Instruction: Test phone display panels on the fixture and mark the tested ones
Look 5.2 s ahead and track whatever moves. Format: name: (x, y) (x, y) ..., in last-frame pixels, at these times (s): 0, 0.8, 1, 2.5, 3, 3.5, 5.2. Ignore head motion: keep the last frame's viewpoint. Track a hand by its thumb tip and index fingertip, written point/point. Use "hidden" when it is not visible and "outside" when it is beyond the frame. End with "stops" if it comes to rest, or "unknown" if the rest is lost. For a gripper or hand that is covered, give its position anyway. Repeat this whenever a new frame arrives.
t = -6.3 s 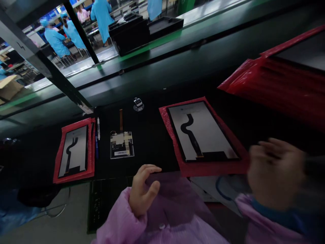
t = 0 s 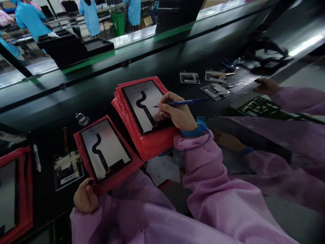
blue ballpoint pen: (180, 103) (196, 98) (206, 133) (133, 204) (122, 192) (27, 184) (43, 177)
left hand: (89, 182)/(90, 177) (90, 183)/(90, 182) (89, 191)/(96, 183) unknown
right hand: (154, 103)/(162, 104) (168, 101)/(179, 108) (183, 126)/(190, 137) (108, 221)/(88, 223) (101, 204)/(96, 194) outside (109, 144)/(115, 130)

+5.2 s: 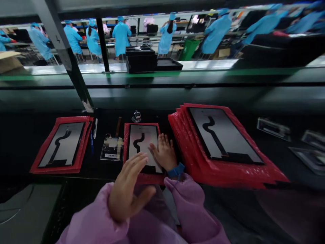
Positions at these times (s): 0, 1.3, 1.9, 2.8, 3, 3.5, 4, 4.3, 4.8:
display panel on red bubble sleeve: (144, 148) (145, 144) (145, 143) (143, 140) stops
orange test fixture ribbon cable: (119, 126) (119, 126) (119, 126) (121, 122) (123, 118) (130, 130) (133, 136) stops
right hand: (151, 144)/(159, 135) (151, 127)/(151, 121) (147, 130)/(151, 120) (139, 145)/(139, 126) (143, 137)/(145, 121) (144, 132)/(144, 141) (142, 137)/(143, 141) stops

